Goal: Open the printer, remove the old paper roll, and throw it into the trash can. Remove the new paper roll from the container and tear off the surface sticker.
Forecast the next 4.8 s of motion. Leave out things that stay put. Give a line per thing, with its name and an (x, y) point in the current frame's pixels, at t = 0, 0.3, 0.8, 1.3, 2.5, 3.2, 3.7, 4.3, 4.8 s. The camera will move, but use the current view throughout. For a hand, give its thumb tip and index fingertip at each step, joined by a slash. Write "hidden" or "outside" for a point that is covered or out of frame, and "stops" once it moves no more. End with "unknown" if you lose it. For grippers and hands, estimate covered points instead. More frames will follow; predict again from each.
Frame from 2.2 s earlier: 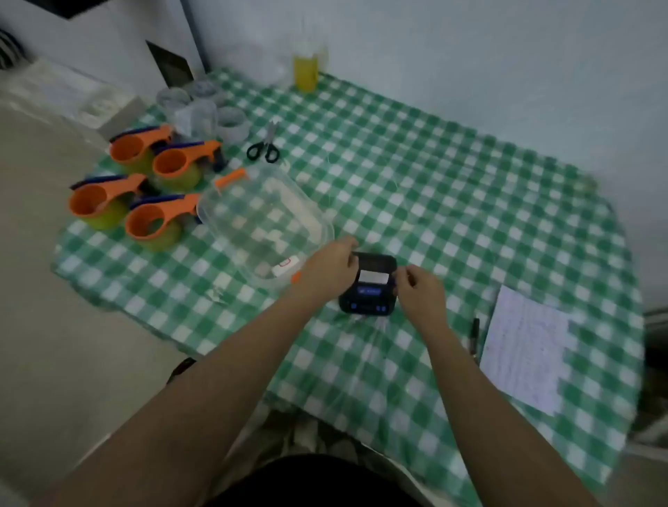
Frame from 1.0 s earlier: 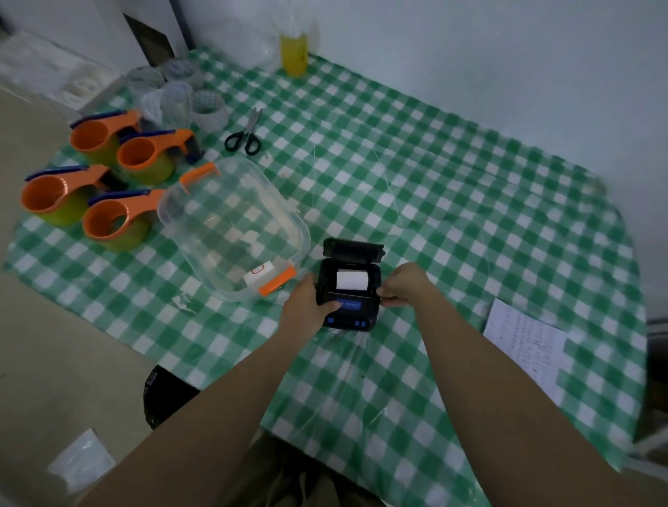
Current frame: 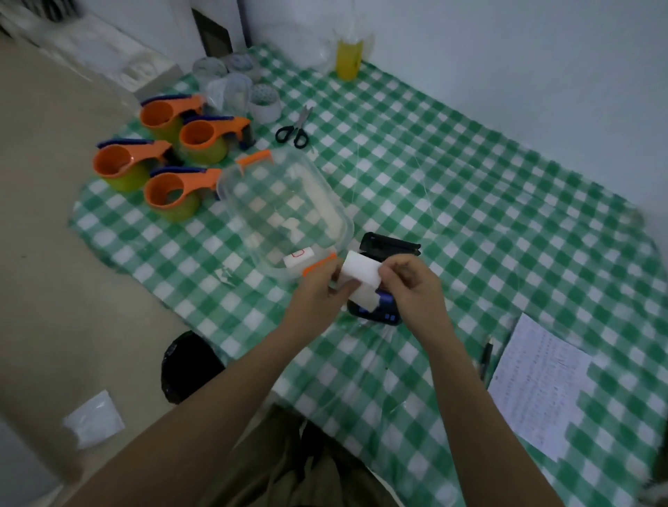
thin white paper roll: (361, 270) (219, 298) (112, 361) hidden hidden hidden hidden hidden hidden
full white paper roll: (300, 257) (300, 257) (300, 257) (300, 257) (320, 218) (358, 241) (369, 234) (377, 239) (376, 236)
red-bordered white sticker: (299, 253) (299, 253) hidden hidden (323, 219) (360, 252) (371, 245) (375, 241) (377, 245)
left hand: (357, 280)/(353, 266) (219, 310)/(212, 317) (101, 368)/(104, 369) (98, 327)/(106, 320) (302, 191)/(312, 202) (357, 233)/(363, 221) (374, 222)/(376, 214) (381, 217)/(381, 218) (381, 214)/(378, 218)
right hand: (383, 269)/(380, 270) (266, 287)/(254, 290) (137, 328)/(131, 333) (158, 302)/(146, 306) (302, 223)/(319, 167) (363, 239)/(367, 226) (379, 234)/(379, 224) (391, 234)/(386, 231) (394, 244)/(388, 242)

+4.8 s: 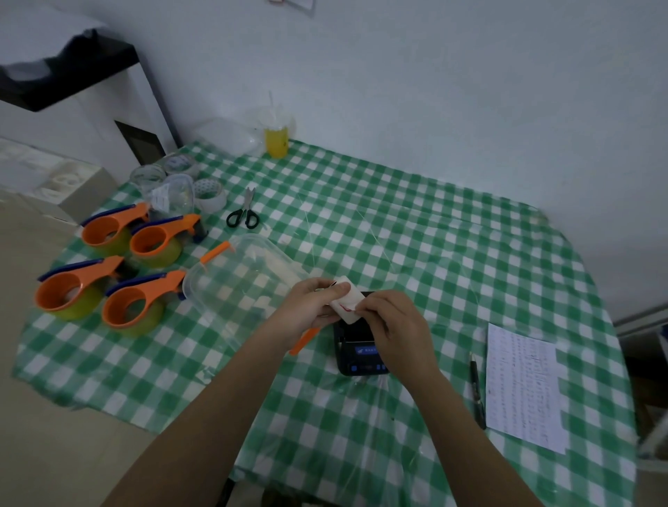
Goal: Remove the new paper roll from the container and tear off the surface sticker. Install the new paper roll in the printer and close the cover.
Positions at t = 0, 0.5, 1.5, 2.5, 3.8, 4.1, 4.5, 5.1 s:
full white paper roll: (348, 300) (350, 301) (334, 265) (365, 306) hidden (370, 323) hidden hidden
red-bordered white sticker: (351, 307) (352, 315) (327, 313) (312, 329) (356, 361) (352, 354) (339, 384) (339, 389)
left hand: (348, 284)/(345, 285) (350, 284)/(345, 287) (349, 259)/(331, 254) (368, 305)/(353, 292) (362, 313)/(369, 284) (354, 312)/(363, 288) (342, 351)/(355, 325) (348, 345)/(353, 323)
right hand: (367, 308)/(361, 306) (369, 311)/(363, 309) (322, 308)/(351, 304) (373, 312)/(375, 309) (376, 333)/(374, 337) (377, 334)/(378, 339) (379, 342)/(379, 340) (378, 344)/(377, 343)

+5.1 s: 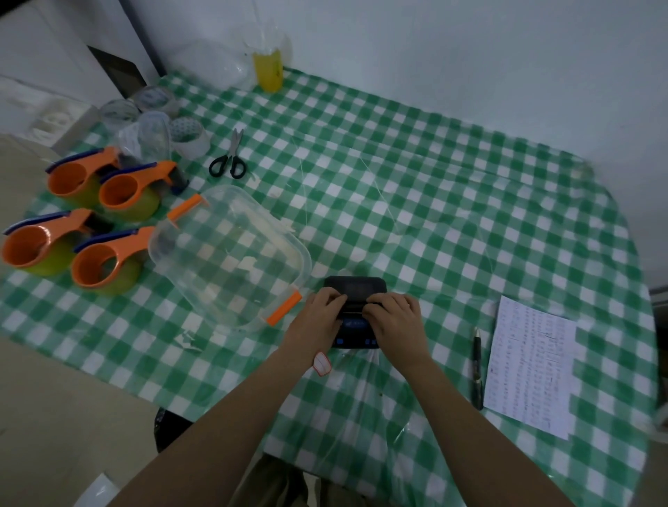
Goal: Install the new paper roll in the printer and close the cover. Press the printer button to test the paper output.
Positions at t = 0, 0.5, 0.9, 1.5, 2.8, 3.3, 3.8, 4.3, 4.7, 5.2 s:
left hand: (334, 317)/(342, 292) (346, 321)/(345, 290) (347, 336)/(345, 289) (339, 330)/(333, 286) (341, 341)/(335, 313) stops
right hand: (370, 317)/(368, 315) (368, 303)/(367, 305) (378, 324)/(368, 302) (386, 309)/(378, 290) (386, 332)/(388, 306) stops

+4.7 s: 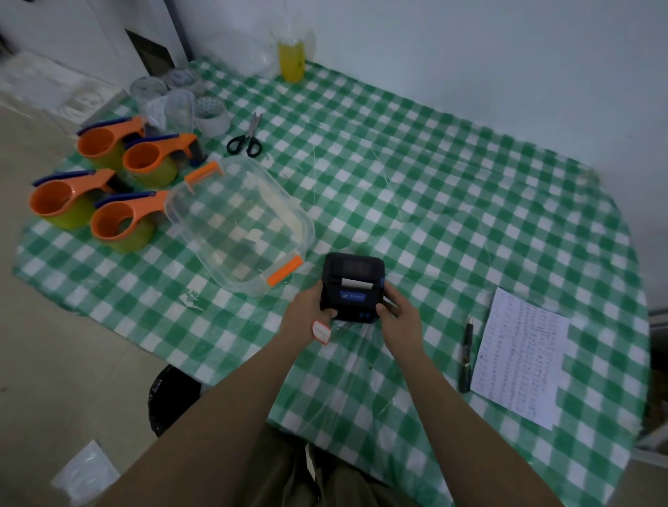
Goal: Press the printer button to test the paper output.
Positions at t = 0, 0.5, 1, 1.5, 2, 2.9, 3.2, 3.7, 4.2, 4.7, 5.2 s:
red-bordered white sticker: (322, 331) (320, 333) (320, 332) (319, 332) (310, 329) stops
right hand: (381, 306)/(386, 283) (380, 307)/(386, 283) (380, 307)/(385, 284) (380, 307)/(385, 284) (378, 305)/(381, 289) (372, 317)/(380, 294) stops

